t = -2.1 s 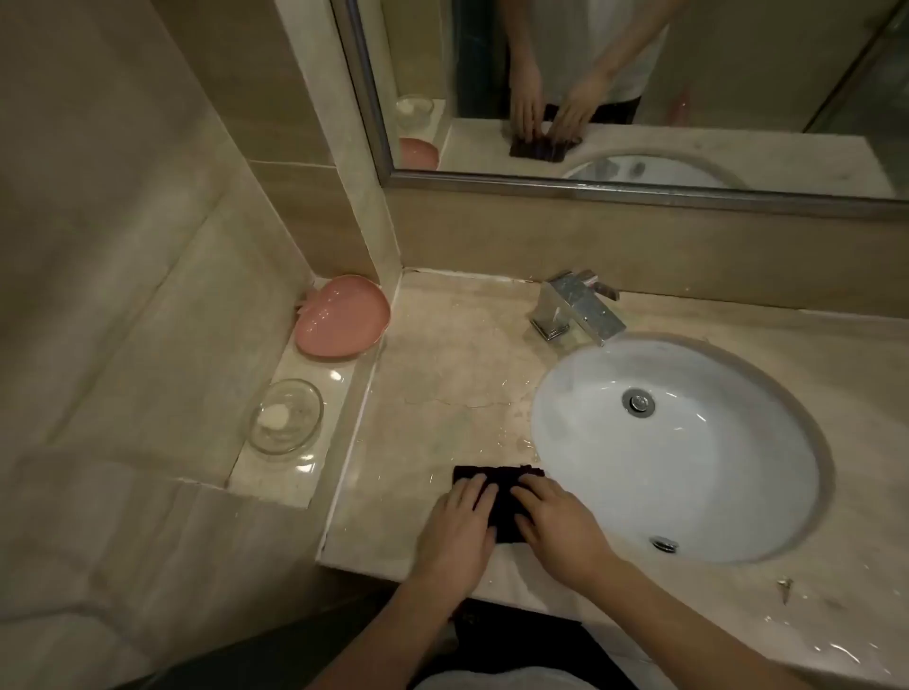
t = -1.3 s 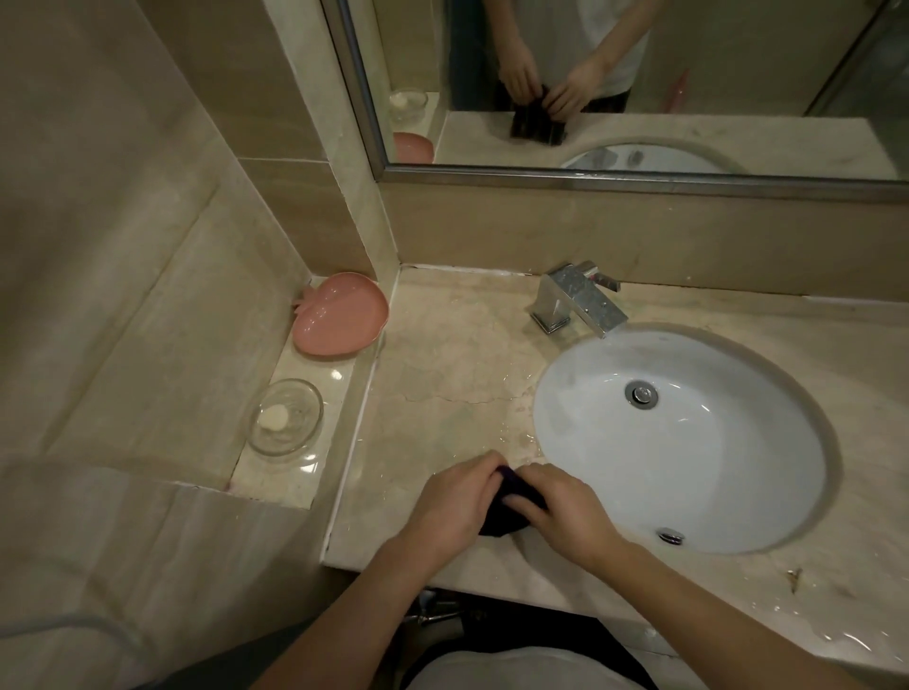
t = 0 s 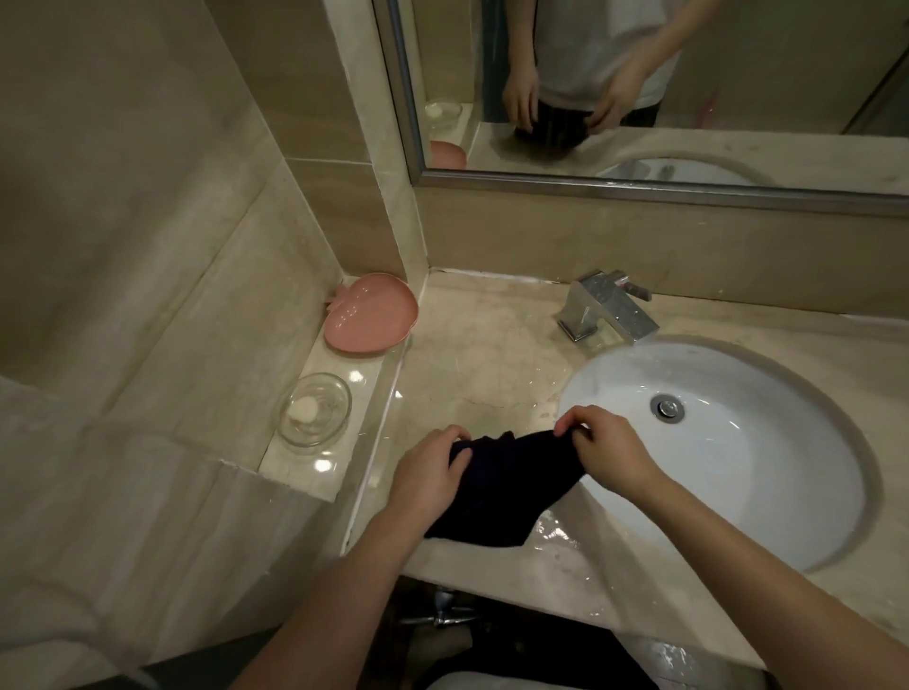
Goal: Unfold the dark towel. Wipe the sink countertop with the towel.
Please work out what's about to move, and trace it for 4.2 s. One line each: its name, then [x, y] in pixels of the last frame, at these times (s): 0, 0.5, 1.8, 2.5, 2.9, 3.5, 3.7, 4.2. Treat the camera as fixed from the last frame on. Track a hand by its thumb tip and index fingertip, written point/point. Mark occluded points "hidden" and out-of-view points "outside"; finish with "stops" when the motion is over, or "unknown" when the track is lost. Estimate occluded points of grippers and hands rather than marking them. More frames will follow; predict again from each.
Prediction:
dark towel: [504, 487] [494, 470] [495, 410] [531, 384] [500, 425] [461, 335] [460, 356] [525, 332]
left hand: [469, 446]/[472, 435] [477, 475]/[471, 438] [451, 417]/[444, 394] [446, 424]/[447, 400] [447, 418]/[441, 387] [442, 422]/[432, 395] [442, 426]/[432, 396] [442, 427]/[442, 401]
right hand: [585, 435]/[556, 440] [495, 481]/[496, 451] [452, 434]/[444, 399] [515, 396]/[533, 371] [476, 439]/[458, 406] [423, 351]/[429, 320] [424, 370]/[423, 343] [508, 323]/[525, 300]

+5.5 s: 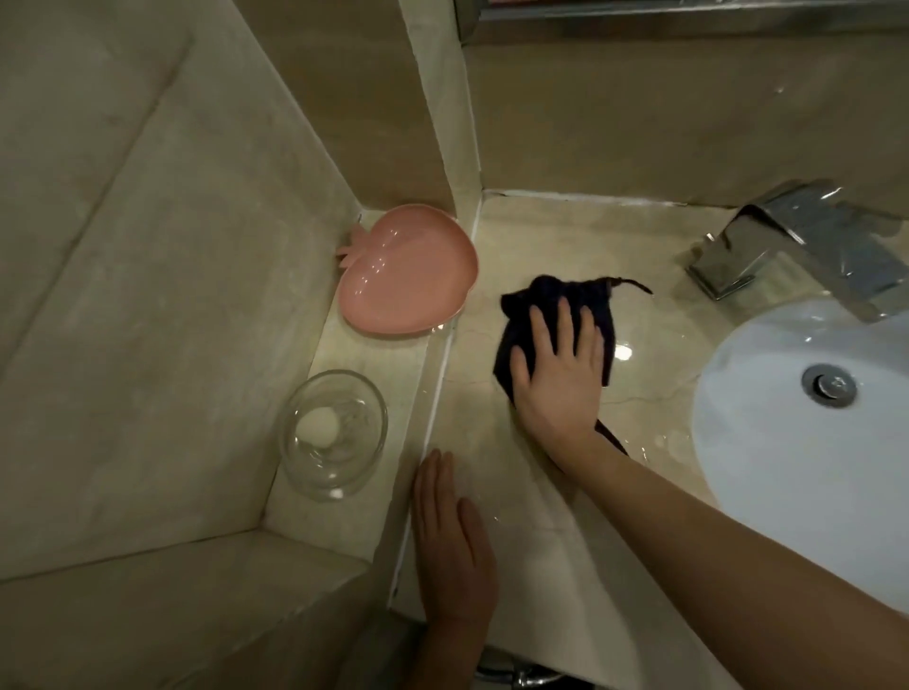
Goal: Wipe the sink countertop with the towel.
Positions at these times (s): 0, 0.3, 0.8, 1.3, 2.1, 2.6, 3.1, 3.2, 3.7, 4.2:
dark towel: [555, 341] [495, 402] [678, 434] [561, 509] [487, 574] [654, 550] outside outside [870, 647] outside
left hand: [461, 495]/[450, 453] [454, 495]/[440, 452] [456, 496]/[445, 453] [471, 497]/[465, 459] [482, 575]/[454, 520] [655, 559]/[616, 495] [889, 584]/[884, 567] [907, 618]/[888, 591] [874, 666]/[835, 589] outside
right hand: [523, 350]/[540, 314] [453, 422]/[464, 374] [659, 447]/[665, 402] [530, 534]/[548, 446] [502, 639]/[492, 569] [678, 613]/[671, 552] outside outside outside/[872, 644] outside

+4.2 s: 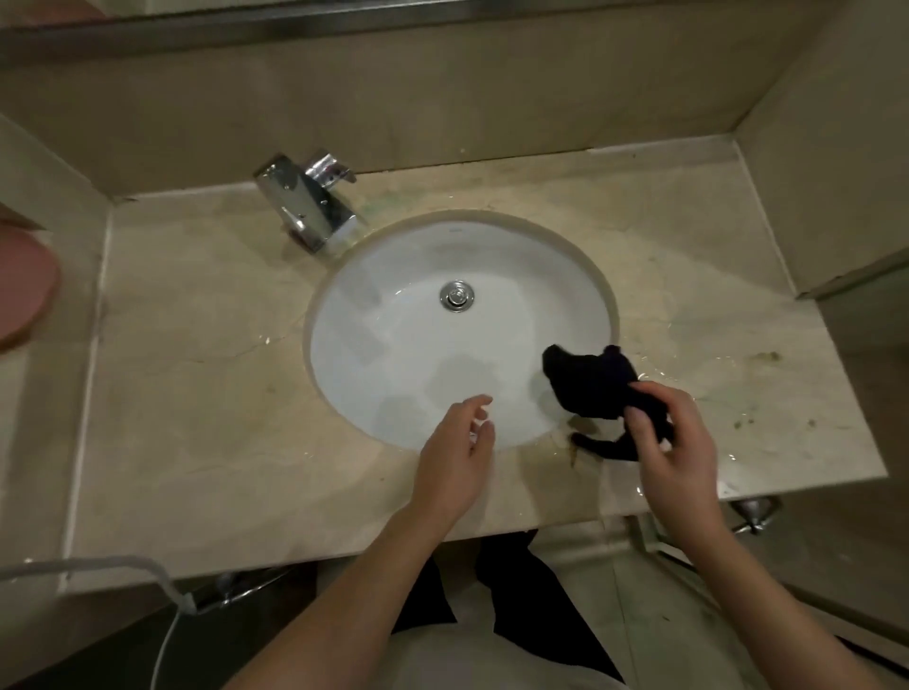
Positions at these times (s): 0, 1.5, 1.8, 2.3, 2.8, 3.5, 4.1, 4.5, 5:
dark towel: [604, 394] [695, 415] [829, 388] [665, 336] [704, 278] [597, 262] [721, 180] [558, 181] [474, 223]
left hand: [488, 423]/[494, 400] [487, 419]/[500, 417] [585, 393]/[591, 388] [586, 394]/[589, 397] [576, 399]/[587, 402] [581, 393]/[591, 399] [580, 391]/[592, 396] [571, 397]/[585, 406] [577, 391]/[586, 391]
right hand: [632, 409]/[630, 385] [718, 396]/[717, 381] [852, 376]/[861, 362] [664, 339]/[677, 315] [716, 269]/[720, 244] [592, 273]/[588, 249] [718, 174]/[728, 154] [550, 188]/[547, 167] [484, 220]/[464, 210]

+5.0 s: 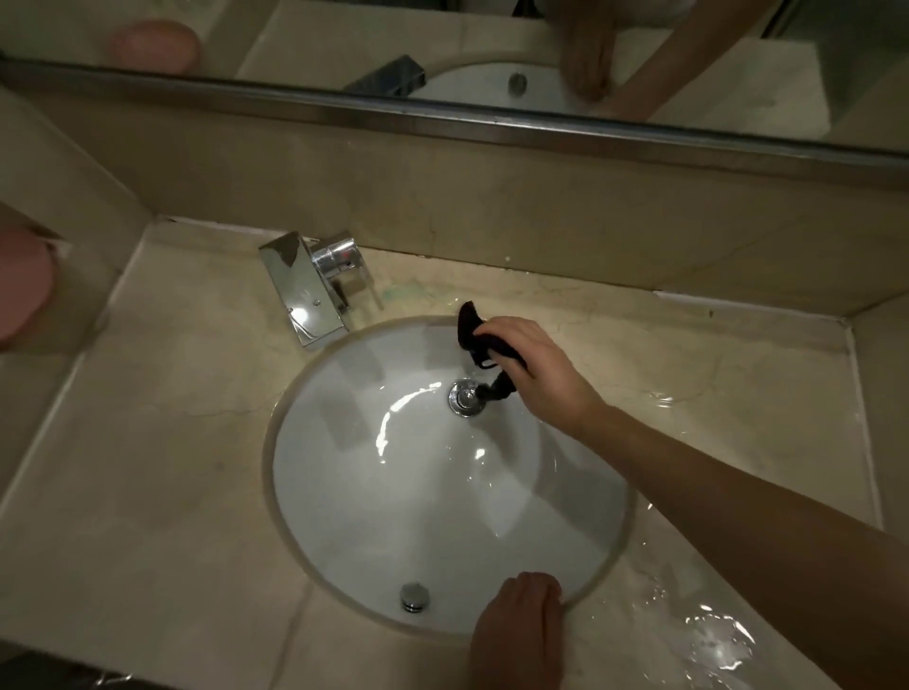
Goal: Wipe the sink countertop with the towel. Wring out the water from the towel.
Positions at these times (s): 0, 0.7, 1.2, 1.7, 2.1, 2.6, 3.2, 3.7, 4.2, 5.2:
dark towel: [489, 350] [416, 277] [348, 444] [391, 551] [394, 641] [401, 634] [434, 516] [442, 517] [431, 589] [514, 538]
left hand: [550, 595]/[562, 600] [266, 472]/[260, 432] [262, 471]/[261, 430] [387, 498]/[440, 530] [435, 581]/[453, 569] [452, 538]/[481, 579] [420, 485]/[458, 521] [480, 616]/[488, 522] [486, 666]/[495, 638] [514, 591]/[509, 542]
right hand: [501, 350]/[482, 333] [409, 284]/[406, 264] [352, 435]/[337, 428] [370, 567]/[374, 502] [345, 679]/[343, 612] [347, 659]/[356, 595] [444, 479]/[419, 514] [452, 454]/[421, 435] [384, 599]/[393, 532] [522, 484]/[510, 496]

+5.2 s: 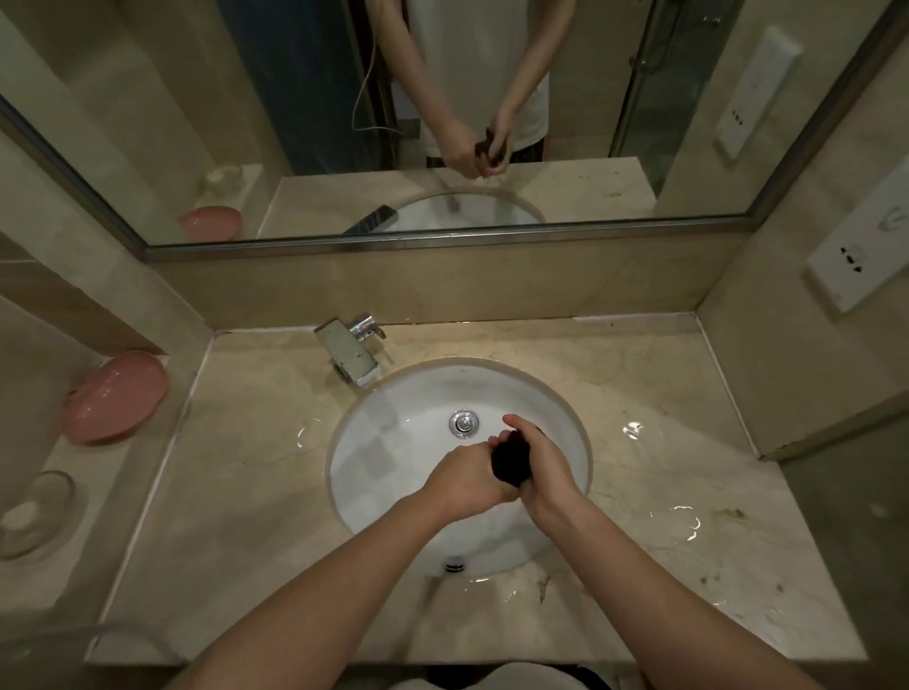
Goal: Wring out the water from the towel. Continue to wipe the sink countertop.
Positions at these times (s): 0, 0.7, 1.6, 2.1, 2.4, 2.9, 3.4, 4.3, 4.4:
dark towel: [510, 458] [626, 495] [681, 516] [629, 507] [646, 532] [605, 425] [676, 348] [660, 340] [655, 341]
left hand: [517, 490]/[509, 470] [602, 475]/[607, 488] [659, 527]/[652, 460] [612, 530]/[602, 492] [595, 513]/[592, 492] [574, 486]/[588, 488] [577, 469]/[584, 482] [586, 467]/[587, 484] [585, 468]/[587, 483]
right hand: [506, 421]/[501, 430] [667, 462]/[644, 478] [756, 541]/[765, 526] [637, 516]/[613, 477] [664, 538]/[646, 506] [585, 439]/[594, 416] [671, 348]/[679, 339] [655, 333]/[665, 319] [644, 338]/[658, 320]

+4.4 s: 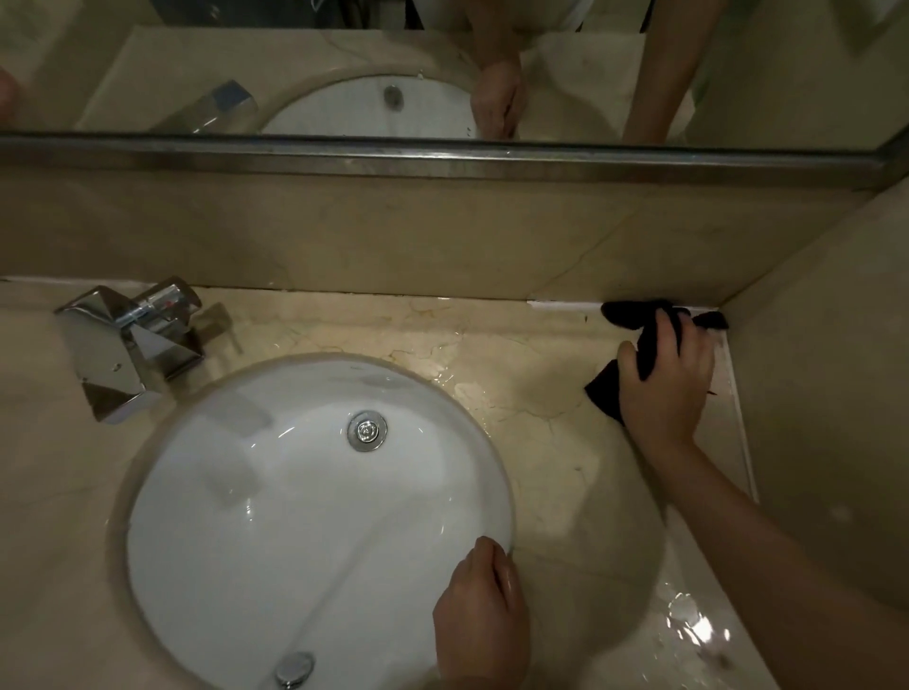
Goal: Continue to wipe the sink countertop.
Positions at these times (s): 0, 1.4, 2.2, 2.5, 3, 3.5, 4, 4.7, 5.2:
dark towel: [648, 353] [520, 446] [720, 577] [599, 561] [692, 672] [563, 617] outside [456, 624] outside
left hand: [499, 557]/[501, 576] [492, 554]/[500, 578] [438, 657]/[449, 680] [442, 643]/[449, 673] [437, 660]/[447, 670] [437, 642]/[445, 670] [408, 664]/[426, 685] outside outside
right hand: [632, 347]/[658, 319] [508, 459]/[504, 433] [699, 581]/[710, 537] [571, 571]/[589, 537] [685, 644]/[696, 624] [535, 624]/[548, 590] outside [439, 629]/[440, 606] outside

